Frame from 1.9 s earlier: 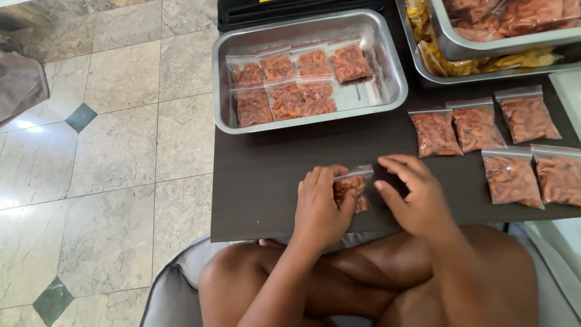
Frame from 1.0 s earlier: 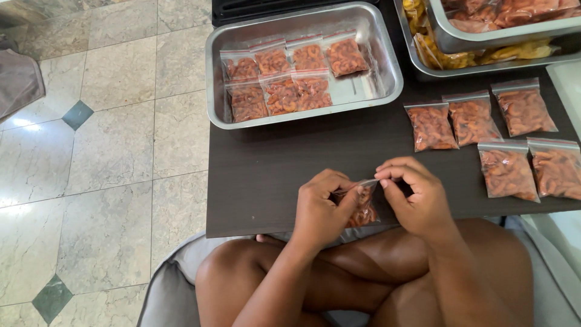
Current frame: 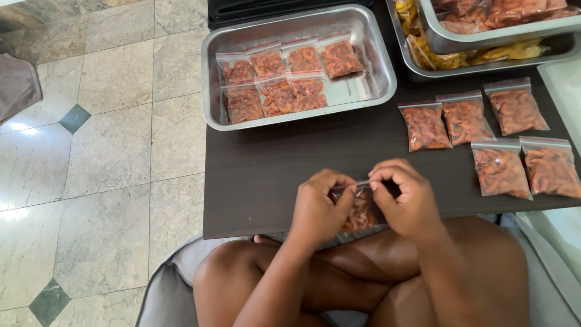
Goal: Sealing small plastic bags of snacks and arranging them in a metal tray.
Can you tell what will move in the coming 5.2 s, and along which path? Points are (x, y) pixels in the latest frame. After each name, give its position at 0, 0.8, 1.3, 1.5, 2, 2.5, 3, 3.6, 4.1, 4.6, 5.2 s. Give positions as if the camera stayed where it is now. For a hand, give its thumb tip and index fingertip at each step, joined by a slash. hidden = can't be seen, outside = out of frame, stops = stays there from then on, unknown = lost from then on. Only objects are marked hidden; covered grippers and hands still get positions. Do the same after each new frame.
small zip bag of orange snacks: (359, 206) (361, 188) (341, 173) (365, 172) (388, 176) (367, 188) (366, 188) (359, 178) (365, 177) (359, 177) (352, 178)
left hand: (351, 188)/(352, 186) (357, 195)/(335, 157) (348, 185)/(332, 180) (358, 191)/(359, 184) (373, 207)/(365, 179) (361, 199)/(353, 177) (369, 190)/(363, 191) (353, 185)/(353, 179) (345, 178)/(350, 178) (353, 180)/(349, 175) (342, 175)/(337, 174)
right hand: (373, 180)/(373, 182) (389, 169)/(384, 173) (372, 186)/(369, 181) (369, 195)/(364, 186) (393, 179)/(389, 187) (373, 195)/(374, 178) (379, 182)/(396, 149) (381, 178)/(394, 171) (377, 184)/(373, 184) (367, 194)/(362, 168) (361, 195)/(360, 183)

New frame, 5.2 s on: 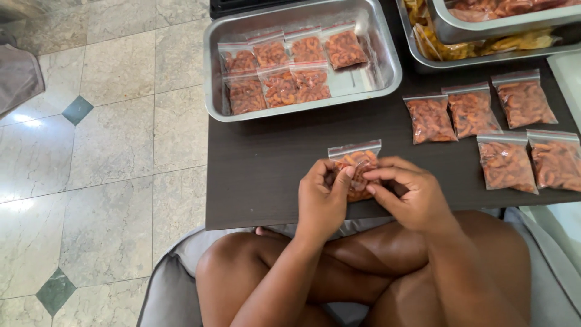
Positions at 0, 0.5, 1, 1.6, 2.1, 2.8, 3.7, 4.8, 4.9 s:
small zip bag of orange snacks: (357, 170) (343, 54) (339, 76) (357, 75) stops
small zip bag of orange snacks: (429, 119) (429, 119) (429, 119) (429, 119) (429, 119) (380, 152) (358, 186) (367, 178) (370, 172)
small zip bag of orange snacks: (310, 83) (310, 83) (310, 83) (310, 83) (318, 79) (322, 81) stops
left hand: (346, 167)/(342, 166) (329, 162)/(319, 144) (325, 161)/(324, 149) (316, 162)/(326, 153) (330, 167)/(333, 158) (338, 172)/(326, 163) (345, 186)/(339, 151) (336, 166)/(336, 169) (331, 164)/(333, 168)
right hand: (366, 187)/(364, 176) (362, 59)/(356, 53) (319, 72)/(345, 94) (333, 95)/(334, 77) (288, 105)/(306, 99) (383, 178)/(376, 172) (369, 169)/(370, 167) (393, 153)/(388, 152) (400, 152)/(394, 151)

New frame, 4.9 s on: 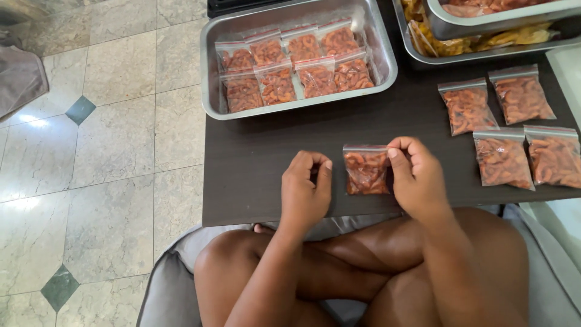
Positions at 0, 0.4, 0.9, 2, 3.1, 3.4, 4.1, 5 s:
small zip bag of orange snacks: (367, 170) (363, 181) (356, 162) (349, 197) (338, 149) (357, 167) (355, 162) (352, 168)
left hand: (324, 162)/(327, 166) (356, 187)/(344, 175) (367, 192)/(347, 183) (350, 177)/(354, 168) (346, 170)/(324, 144) (348, 184)/(338, 156) (352, 173)/(338, 179) (343, 171)/(341, 162)
right hand: (395, 149)/(388, 149) (384, 155)/(381, 156) (357, 192)/(355, 157) (359, 173)/(359, 172) (370, 164)/(383, 144) (364, 173)/(387, 152) (366, 173)/(363, 163) (370, 174)/(363, 173)

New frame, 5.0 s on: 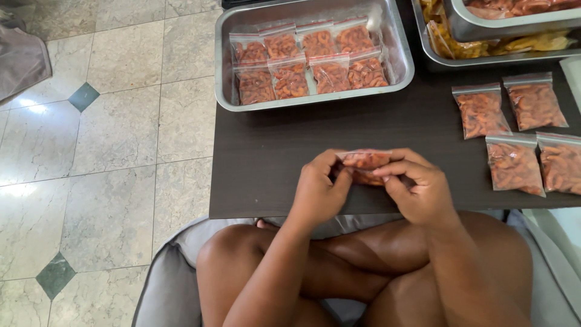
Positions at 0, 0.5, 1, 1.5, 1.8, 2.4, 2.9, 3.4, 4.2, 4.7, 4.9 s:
small zip bag of orange snacks: (365, 166) (365, 169) (358, 170) (360, 163) (357, 169) (354, 173) (355, 168) (325, 83) (267, 49) (246, 50) (252, 50)
left hand: (355, 169)/(354, 160) (345, 169)/(349, 161) (335, 166)/(330, 147) (346, 168)/(335, 141) (357, 172)/(338, 137) (353, 170)/(339, 141) (346, 161)/(329, 141) (281, 153)/(290, 146) (294, 145)/(301, 150) (295, 145)/(300, 149) (284, 148)/(296, 143)
right hand: (382, 173)/(375, 172) (377, 175)/(373, 175) (374, 181)/(366, 186) (367, 187)/(366, 171) (370, 183)/(373, 179) (364, 193)/(363, 178) (358, 189)/(360, 172) (316, 90)/(314, 76) (260, 41)/(258, 38) (202, 74)/(222, 39) (207, 160)/(212, 109)

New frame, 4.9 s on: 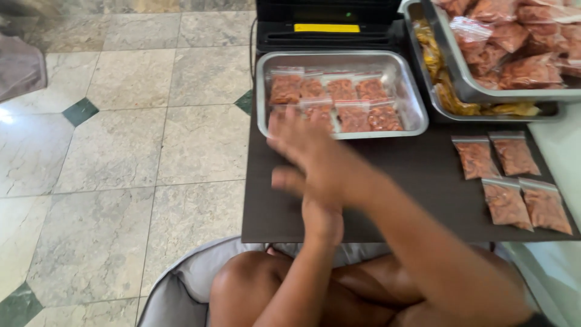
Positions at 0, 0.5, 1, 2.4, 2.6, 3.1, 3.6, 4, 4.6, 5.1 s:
small zip bag of orange snacks: (507, 203) (507, 203) (510, 205) (375, 208) (375, 210) (377, 221) (381, 225) stops
left hand: (319, 174)/(329, 170) (296, 183)/(327, 168) (348, 192)/(360, 182) (375, 199)/(362, 192) (376, 199)/(365, 189) (383, 200)/(374, 196) (382, 199)/(383, 202) stops
right hand: (275, 179)/(269, 134) (377, 265)/(368, 225) (516, 229)/(518, 220) (390, 190)/(394, 169) (390, 190)/(388, 187) (389, 193)/(389, 194) stops

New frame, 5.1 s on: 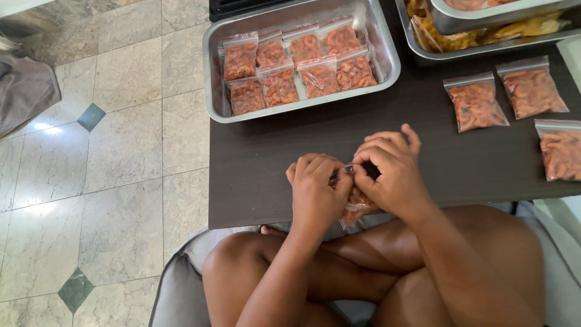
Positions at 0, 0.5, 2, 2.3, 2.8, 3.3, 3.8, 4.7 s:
small zip bag of orange snacks: (358, 196) (356, 193) (359, 180) (358, 180) (354, 180) (347, 169) (364, 166) (352, 198)
left hand: (342, 170)/(343, 173) (342, 170)/(344, 172) (336, 168)/(338, 170) (333, 168)/(335, 170) (329, 168)/(329, 157) (336, 167)/(332, 171) (365, 183)/(365, 162) (351, 174)/(354, 171)
right hand: (353, 166)/(359, 166) (355, 162)/(362, 164) (365, 151)/(366, 153) (365, 151)/(366, 153) (366, 154)/(367, 158) (360, 164)/(371, 160) (382, 155)/(368, 157) (357, 169)/(355, 169)

